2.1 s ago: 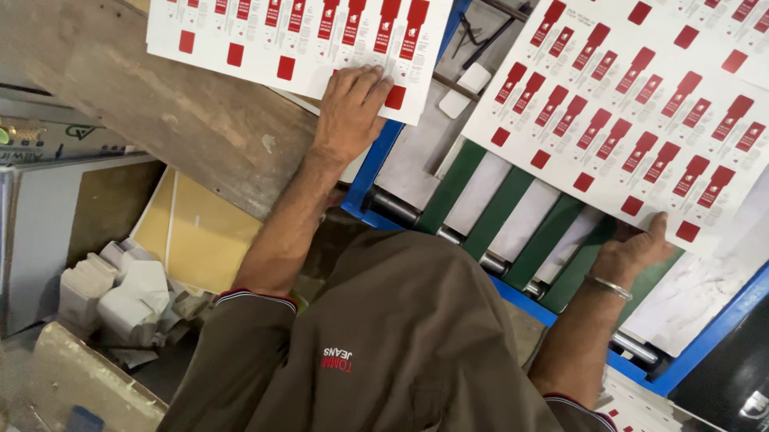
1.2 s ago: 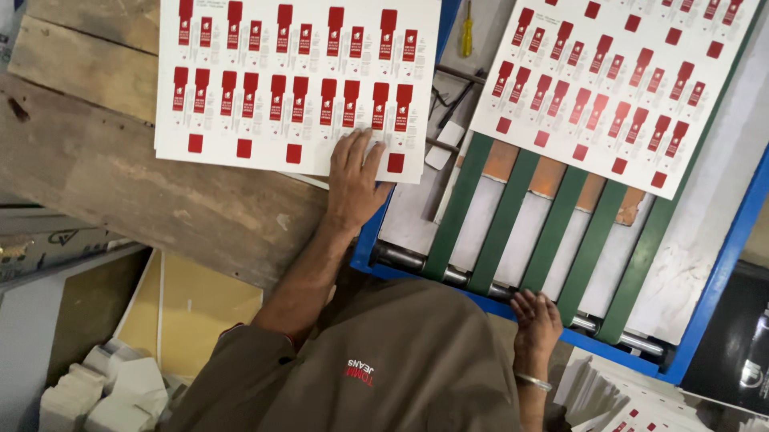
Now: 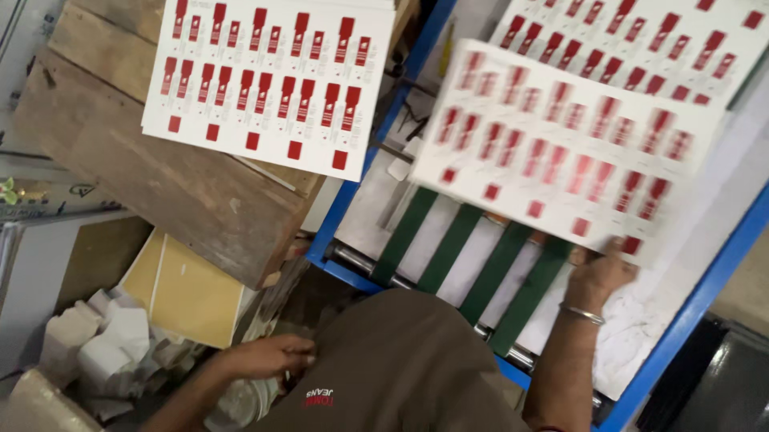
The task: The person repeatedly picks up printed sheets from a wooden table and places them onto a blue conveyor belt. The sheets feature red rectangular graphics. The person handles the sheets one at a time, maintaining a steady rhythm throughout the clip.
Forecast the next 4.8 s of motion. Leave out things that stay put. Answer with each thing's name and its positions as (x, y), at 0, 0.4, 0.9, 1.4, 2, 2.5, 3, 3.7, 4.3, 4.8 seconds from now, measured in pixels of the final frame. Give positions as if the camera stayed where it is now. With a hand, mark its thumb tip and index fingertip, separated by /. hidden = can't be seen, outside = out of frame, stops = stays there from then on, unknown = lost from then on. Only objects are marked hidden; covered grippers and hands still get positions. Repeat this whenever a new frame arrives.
white sheet with red print: (565, 146) (563, 136) (549, 95) outside outside outside outside hidden hidden hidden
white sheet with red print: (264, 72) (264, 72) (264, 72) (270, 52) (547, 126) (556, 145) (566, 127) (581, 40) stops
white sheet with red print: hidden hidden hidden hidden (258, 55) (258, 55) (258, 55) (390, 80) (515, 111) (524, 100)
left hand: (311, 361)/(308, 372) (338, 263)/(340, 248) (319, 162)/(322, 139) (327, 158)/(334, 138) (335, 172)/(332, 133) (316, 154)/(313, 122) (317, 168)/(319, 139) (400, 191)/(391, 152) (326, 149)/(319, 122) (311, 142)/(315, 121)
right hand: (616, 235)/(626, 226) (611, 240)/(621, 232) (604, 212)/(598, 198) (471, 192)/(468, 182) (583, 206)/(610, 190) (593, 224)/(606, 214) (598, 208)/(599, 198) (477, 180)/(505, 154) (576, 229)/(594, 225) (589, 208)/(587, 202)

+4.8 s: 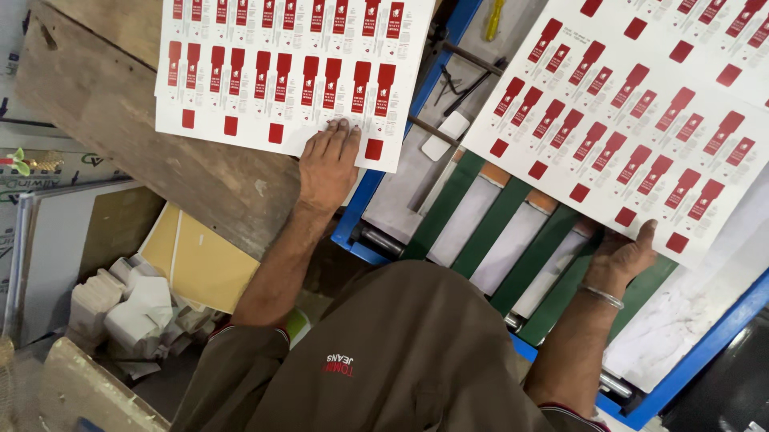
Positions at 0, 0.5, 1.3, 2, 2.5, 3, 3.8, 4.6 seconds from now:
white sheet with red print: (625, 138) (618, 79) (618, 79) (618, 79) hidden hidden hidden hidden
white sheet with red print: (288, 54) (313, 55) (615, 148) (620, 135) (702, 75) (702, 75) (702, 75) hidden
white sheet with red print: hidden (289, 40) (289, 40) (289, 40) (289, 40) (394, 81) (633, 128) (704, 44)
white sheet with red print: hidden hidden hidden hidden hidden (228, 8) (296, 42) (289, 42)
left hand: (350, 151)/(355, 129) (382, 146)/(391, 118) (365, 145)/(362, 110) (364, 152)/(363, 119) (357, 155)/(359, 119) (432, 174)/(441, 157) (366, 130)/(367, 96) (352, 123)/(352, 90)
right hand: (656, 222)/(651, 211) (559, 207)/(557, 193) (669, 251)/(684, 247) (662, 238)/(662, 240) (635, 216)/(631, 211) (471, 218)/(469, 176) (652, 228)/(667, 219) (636, 213)/(633, 207)

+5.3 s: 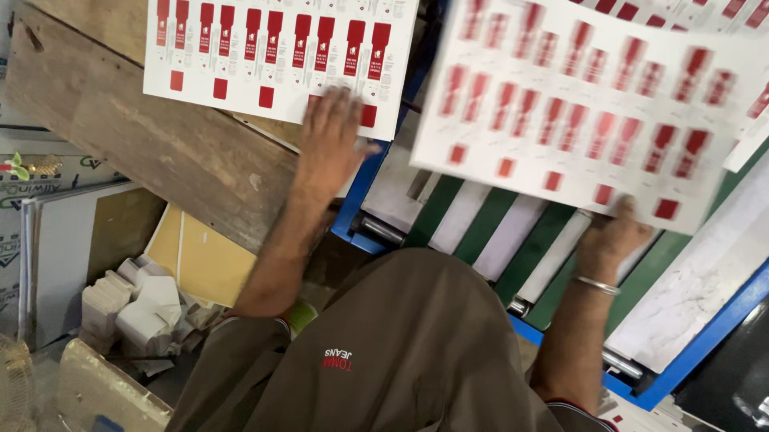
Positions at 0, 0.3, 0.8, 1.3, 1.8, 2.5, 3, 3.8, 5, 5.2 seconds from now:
white sheet with red print: (583, 102) (608, 142) (617, 119) (660, 96) (660, 96) hidden hidden hidden hidden hidden
white sheet with red print: (276, 26) (276, 26) (276, 26) (288, 20) (431, 1) (641, 154) (607, 119) (646, 49) outside outside
white sheet with red print: hidden hidden hidden hidden hidden (276, 31) (276, 31) (276, 31) (375, 58) (502, 64)
left hand: (376, 152)/(359, 101) (351, 133)/(350, 104) (347, 136)/(349, 111) (346, 139)/(344, 110) (413, 110)/(425, 89) (368, 131)/(374, 96) (345, 127)/(345, 98) (357, 144)/(345, 104) (445, 181)/(448, 149) (397, 168)/(382, 123)
right hand: (626, 198)/(655, 180) (638, 233)/(661, 223) (644, 215)/(661, 205) (624, 195)/(623, 194) (519, 172)/(522, 142) (679, 229)/(694, 237) (662, 212)/(675, 202) (681, 173)/(690, 158) (467, 155)/(473, 129) (586, 159)/(622, 132)

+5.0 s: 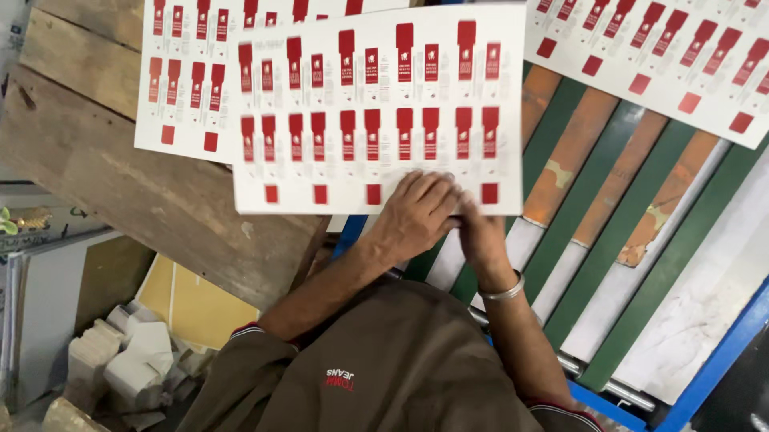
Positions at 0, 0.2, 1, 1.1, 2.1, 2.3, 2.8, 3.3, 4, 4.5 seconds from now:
white sheet with red print: (379, 110) (496, 113) (624, 91) (625, 84) (670, 33) (670, 33) (670, 33) hidden hidden hidden
white sheet with red print: (204, 66) (204, 66) (204, 66) (204, 66) (301, 67) (383, 106) (629, 105) (632, 50) stops
white sheet with red print: hidden hidden hidden hidden (148, 73) (148, 73) (148, 73) (265, 75) (569, 117) (605, 135)
left hand: (449, 219)/(450, 190) (402, 209)/(387, 168) (339, 180)/(334, 158) (338, 180)/(333, 157) (357, 184)/(357, 150) (446, 221)/(449, 184) (346, 180)/(345, 154) (319, 186)/(322, 159) (388, 193)/(371, 150) (349, 169)/(352, 149)
right hand: (468, 194)/(471, 170) (579, 193)/(610, 167) (688, 183)/(697, 169) (687, 175)/(690, 160) (492, 200)/(485, 177) (473, 186)/(476, 170) (684, 218)/(701, 211) (665, 194)/(667, 184) (609, 210)/(626, 194) (644, 226)/(654, 211)

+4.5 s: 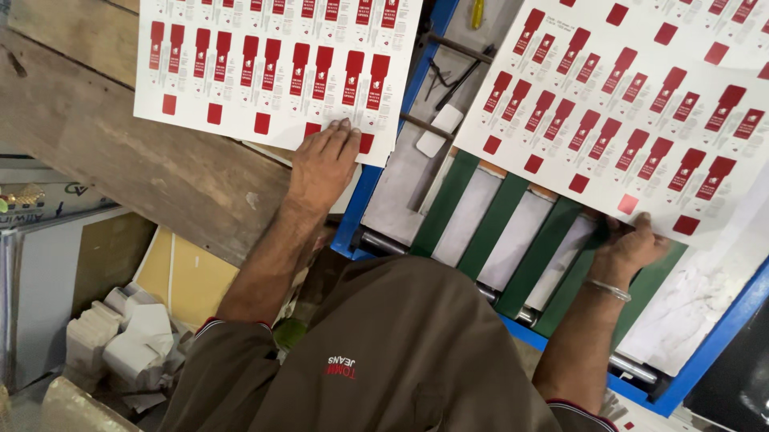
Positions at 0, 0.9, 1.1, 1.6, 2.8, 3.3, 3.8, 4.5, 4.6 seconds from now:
white sheet with red print: (619, 118) (653, 81) (653, 81) (653, 81) hidden hidden hidden hidden hidden
white sheet with red print: (274, 42) (396, 71) (511, 94) (612, 129) (626, 73) (626, 73) (626, 73) hidden hidden
white sheet with red print: hidden (266, 45) (266, 45) (266, 45) (301, 46) (529, 107) (587, 134) (605, 74) (605, 74)
left hand: (351, 149)/(355, 129) (447, 185)/(453, 159) (432, 180)/(423, 138) (351, 139)/(356, 123) (360, 144)/(368, 113) (389, 169)/(376, 121) (351, 143)/(357, 122) (344, 147)/(343, 114) (340, 140)/(344, 109)
right hand: (649, 211)/(659, 196) (483, 184)/(491, 153) (579, 184)/(615, 156) (656, 230)/(670, 231) (522, 194)/(521, 174) (616, 188)/(646, 169) (650, 237)/(662, 234) (624, 219)/(625, 217) (596, 204)/(599, 198)

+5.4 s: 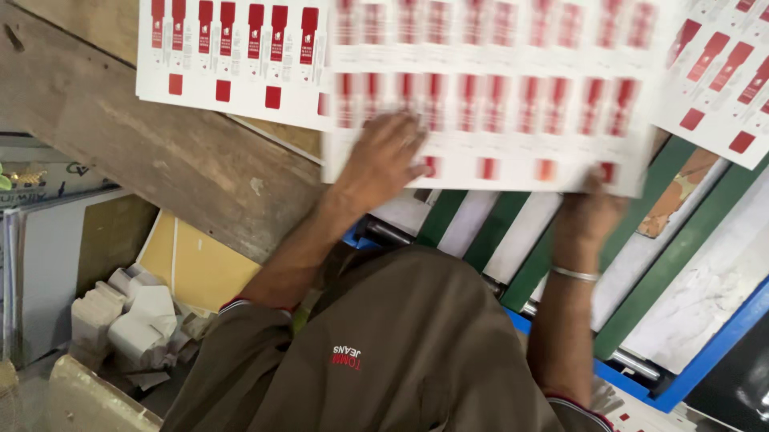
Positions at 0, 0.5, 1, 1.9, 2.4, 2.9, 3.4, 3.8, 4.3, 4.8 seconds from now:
white sheet with red print: (490, 74) (621, 132) (620, 114) (673, 31) (673, 31) (673, 31) hidden hidden hidden hidden
white sheet with red print: (252, 26) (252, 26) (252, 26) (532, 75) (610, 131) (618, 113) (652, 42) stops
white sheet with red print: hidden hidden hidden (272, 29) (272, 29) (272, 29) (283, 27) (397, 58) (622, 123) (605, 130)
left hand: (432, 169)/(426, 130) (359, 130)/(362, 103) (360, 144)/(361, 110) (413, 163)/(399, 119) (355, 132)/(357, 108) (363, 145)/(362, 112) (344, 130)/(347, 101) (459, 184)/(469, 154) (363, 130)/(360, 95) (358, 138)/(363, 108)
right hand: (590, 167)/(611, 141) (680, 238)/(692, 234) (671, 213)/(666, 200) (608, 181)/(636, 159) (657, 248)/(673, 240) (655, 226)/(651, 211) (615, 207)/(615, 203) (481, 179)/(480, 154) (683, 226)/(699, 217) (664, 234)/(669, 225)

